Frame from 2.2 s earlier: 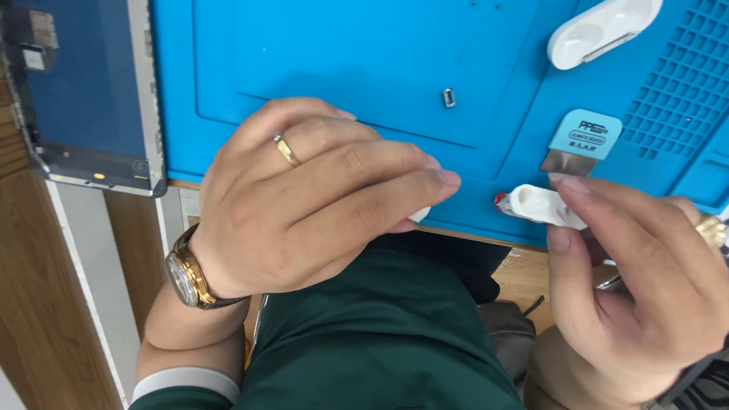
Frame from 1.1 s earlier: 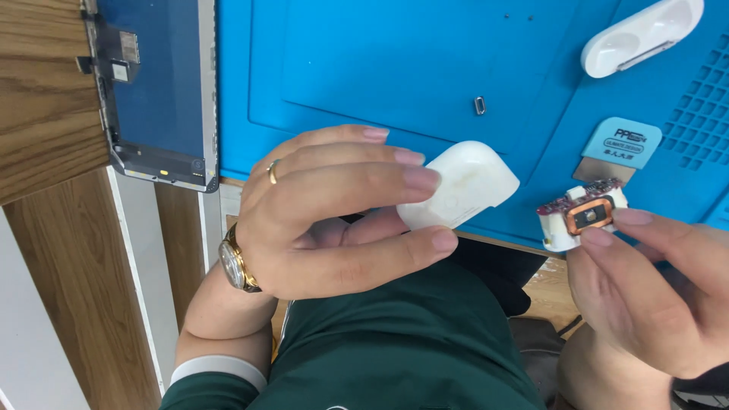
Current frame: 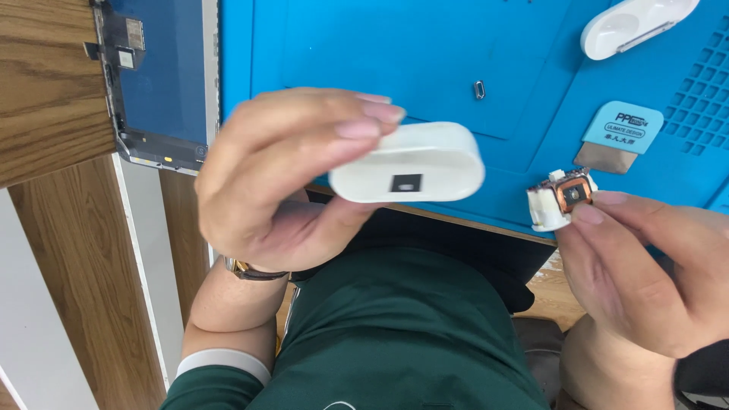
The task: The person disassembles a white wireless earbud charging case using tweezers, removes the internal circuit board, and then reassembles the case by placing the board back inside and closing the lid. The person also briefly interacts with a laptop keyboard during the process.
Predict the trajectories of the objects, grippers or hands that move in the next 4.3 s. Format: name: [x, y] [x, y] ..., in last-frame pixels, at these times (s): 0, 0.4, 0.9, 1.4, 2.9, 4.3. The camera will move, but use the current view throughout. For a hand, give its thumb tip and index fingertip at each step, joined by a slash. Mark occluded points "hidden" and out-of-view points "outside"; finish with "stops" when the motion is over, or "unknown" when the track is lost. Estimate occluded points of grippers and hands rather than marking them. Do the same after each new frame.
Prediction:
white earbud case outer shell: [408, 165] [406, 91] [411, 74] [406, 68] [398, 35] [398, 35]
white case insert with red circuit board and copper coil: [562, 199] [527, 190] [484, 195] [484, 195] [569, 204] [503, 187]
small metal charging port ring: [480, 90] [480, 90] [478, 86] [476, 82] [579, 219] hidden
left hand: [378, 187]/[363, 135] [351, 128]/[368, 90] [325, 112]/[363, 84] [333, 99]/[364, 39] [542, 204]/[551, 193] [531, 218]/[520, 221]
right hand: [558, 212]/[583, 210] [555, 203]/[559, 174] [530, 224]/[558, 149] [489, 74]/[486, 78] [577, 220]/[603, 216] [617, 240]/[628, 231]

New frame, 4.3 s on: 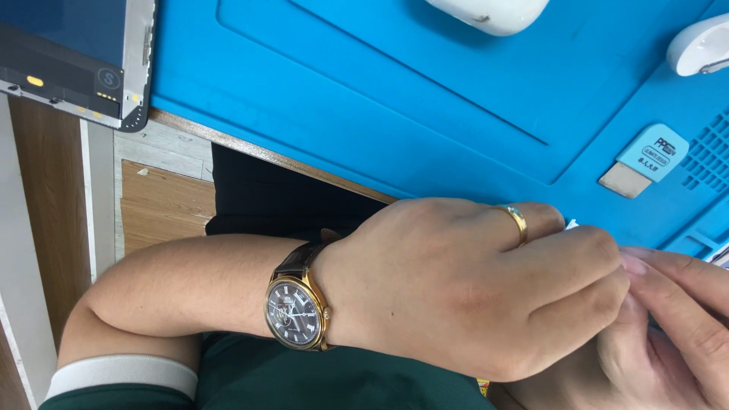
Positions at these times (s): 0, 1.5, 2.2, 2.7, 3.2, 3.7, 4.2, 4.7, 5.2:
white case insert with red circuit board and copper coil: [572, 227] [605, 233] [607, 232] [629, 247] [615, 230] [599, 232] [605, 235] [615, 244] [608, 238]
small metal charging port ring: hidden [598, 248] [596, 247] [721, 267] hidden hidden hidden hidden [620, 257]
left hand: [620, 278]/[589, 271] [597, 234]/[596, 221] [597, 227]/[583, 224] [612, 235]/[606, 227] [658, 213]/[643, 211] [653, 242]/[635, 201] [645, 248]/[652, 236] [659, 259]/[663, 255] [641, 259]/[648, 241]
right hand: [611, 273]/[626, 268] [574, 254]/[604, 248] [598, 247]/[606, 252] [635, 278]/[645, 264] [561, 244]/[625, 200] [536, 234]/[598, 193] [575, 217]/[605, 216] [581, 225]/[620, 223] [556, 269]/[599, 249]

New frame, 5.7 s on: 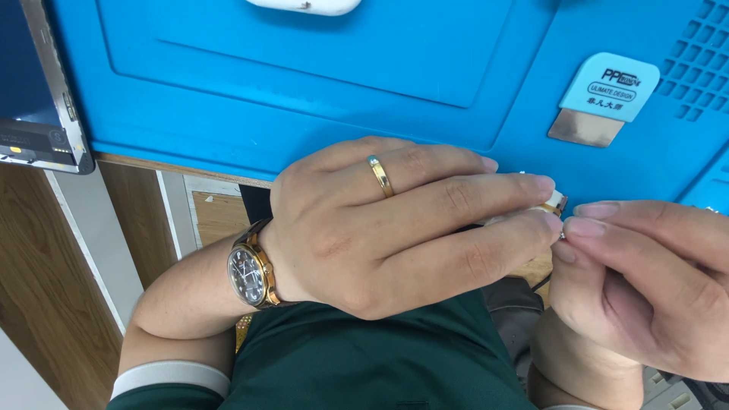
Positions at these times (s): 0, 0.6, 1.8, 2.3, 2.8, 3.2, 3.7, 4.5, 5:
white earbud case outer shell: [304, 5] [304, 5] [304, 5] [304, 5] [304, 5] [435, 146] [517, 214] [507, 204] [538, 223]
white case insert with red circuit board and copper coil: [548, 205] [512, 210] [529, 204] [527, 212] [689, 227] outside outside [720, 203] [720, 230]
small metal charging port ring: [563, 233] hidden [549, 207] [546, 217] hidden hidden hidden hidden hidden
left hand: [537, 250]/[547, 219] [520, 237]/[526, 226] [473, 229]/[506, 203] [454, 232]/[496, 205] [306, 39]/outside [413, 172]/[398, 93] [504, 229]/[526, 183] [505, 247]/[512, 150] [485, 246]/[494, 252]
right hand: [557, 242]/[572, 228] [560, 232]/[577, 230] [565, 209]/[595, 191] [557, 217]/[588, 193] [694, 296]/[650, 228] outside outside outside/[687, 166] [713, 278]/[711, 166]

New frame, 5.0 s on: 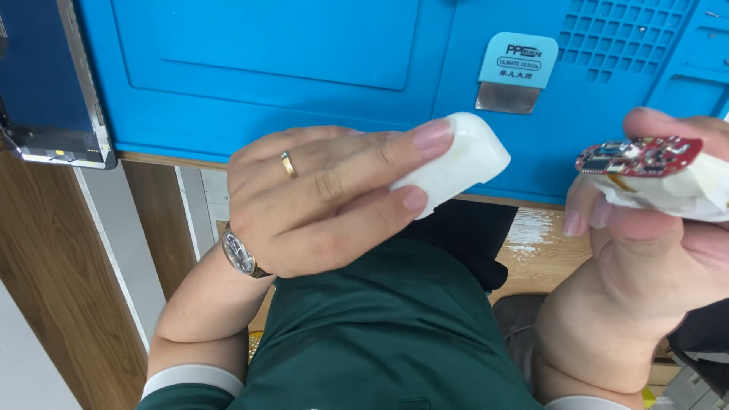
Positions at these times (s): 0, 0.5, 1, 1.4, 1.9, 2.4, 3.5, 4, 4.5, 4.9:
white earbud case outer shell: [456, 163] [458, 158] [465, 156] [459, 174] [452, 190] [445, 168] [440, 200] [462, 199] [455, 185] [430, 166]
white case insert with red circuit board and copper coil: [654, 175] [544, 204] [548, 220] [573, 199] [495, 192] hidden hidden [448, 202] [441, 197] [435, 193]
left hand: [415, 186]/[415, 184] [421, 180]/[422, 176] [421, 179]/[423, 178] [441, 191]/[449, 151] [433, 198]/[443, 168] [411, 155]/[428, 150] [386, 200]/[400, 180] [411, 205]/[423, 158] [396, 186]/[423, 173] [435, 186]/[443, 152]
right hand: [644, 215]/[645, 123] [503, 210]/[566, 194] [519, 232]/[579, 226] [563, 216]/[612, 174] [484, 205]/[524, 176] [423, 210]/[466, 158] [439, 210]/[468, 186] [479, 211]/[477, 213] [452, 204]/[490, 206] [450, 188]/[452, 178]

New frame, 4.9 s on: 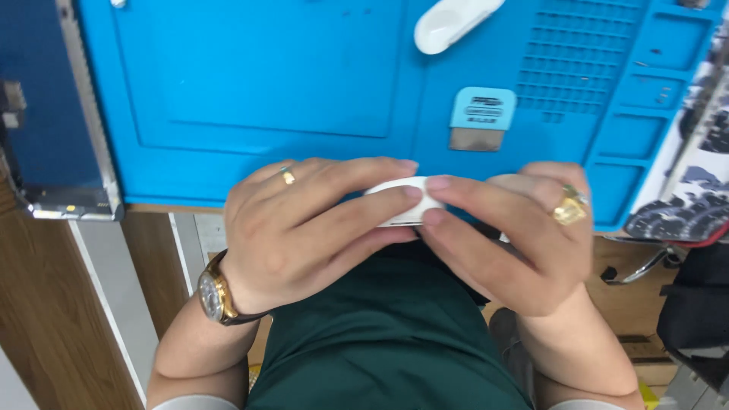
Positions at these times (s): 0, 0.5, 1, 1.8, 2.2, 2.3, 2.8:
white earbud case outer shell: [407, 202] [402, 219] [391, 222] [383, 216] [384, 215] [388, 214] [373, 205]
white case insert with red circuit board and copper coil: [412, 227] [406, 223] [392, 232] [384, 218] [386, 217] [389, 216] [374, 207]
light blue pry tool with metal blade: [481, 118] [481, 118] [487, 128] [475, 232] [467, 231] [465, 230] [455, 236]
left hand: [410, 222]/[415, 193] [425, 255]/[403, 197] [372, 215]/[393, 203] [403, 217]/[364, 192] [402, 208]/[361, 192] [409, 208]/[361, 194] [385, 236]/[359, 186]
right hand: [424, 220]/[425, 213] [713, 116]/outside [465, 125]/[499, 118] [460, 229]/[471, 224] [450, 226]/[461, 219] [448, 229]/[458, 217] [443, 223]/[459, 236]

